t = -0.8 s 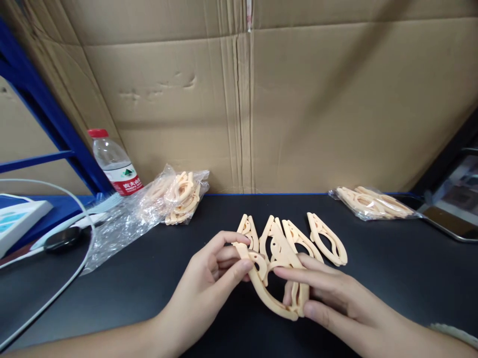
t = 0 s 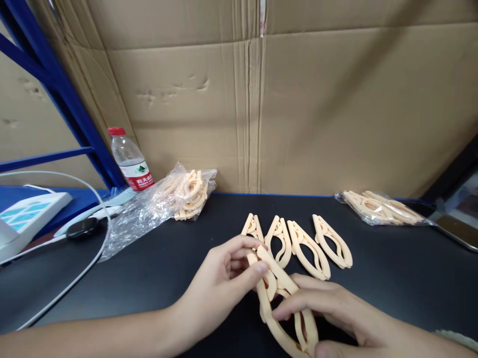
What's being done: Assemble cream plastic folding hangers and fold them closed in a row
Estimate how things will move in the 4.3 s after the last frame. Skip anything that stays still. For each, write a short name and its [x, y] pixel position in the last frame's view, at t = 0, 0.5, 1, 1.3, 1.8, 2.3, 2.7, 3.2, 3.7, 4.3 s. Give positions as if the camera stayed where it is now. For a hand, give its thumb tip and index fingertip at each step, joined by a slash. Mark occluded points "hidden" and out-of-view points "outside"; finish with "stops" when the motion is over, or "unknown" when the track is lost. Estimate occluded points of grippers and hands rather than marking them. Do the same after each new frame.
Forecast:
cream folding hanger: [282, 303] [224, 240] [225, 233] [227, 231] [235, 203] stops
cream folding hanger: [252, 235] [252, 235] [251, 242] [253, 236] [255, 206] stops
cream folding hanger: [278, 242] [278, 242] [278, 242] [280, 240] [276, 208] stops
cream folding hanger: [308, 251] [308, 251] [309, 252] [307, 244] [297, 209] stops
cream folding hanger: [332, 242] [332, 242] [332, 242] [333, 236] [319, 207] [319, 207] [319, 207] [319, 207] [319, 207] [329, 225]
empty clear plastic bag: [136, 220] [136, 220] [136, 220] [136, 220] [136, 220] [136, 220] [160, 203] [297, 301] [293, 295] [289, 299]
left hand: [272, 261]/[268, 255] [232, 207]/[230, 215] [249, 256]/[255, 230] [268, 300]/[277, 250] [271, 237]/[274, 213] [233, 222]/[247, 201] [188, 219]/[205, 199] outside/[306, 343] outside/[296, 289] outside/[288, 338]
right hand: [314, 355]/[281, 310] [346, 230]/[332, 232] [324, 272]/[304, 236] [312, 280]/[294, 242] [292, 227]/[288, 202] [312, 226]/[303, 213] [321, 236]/[310, 238] [318, 254]/[298, 233] [332, 213]/[305, 196] [343, 231]/[330, 222]

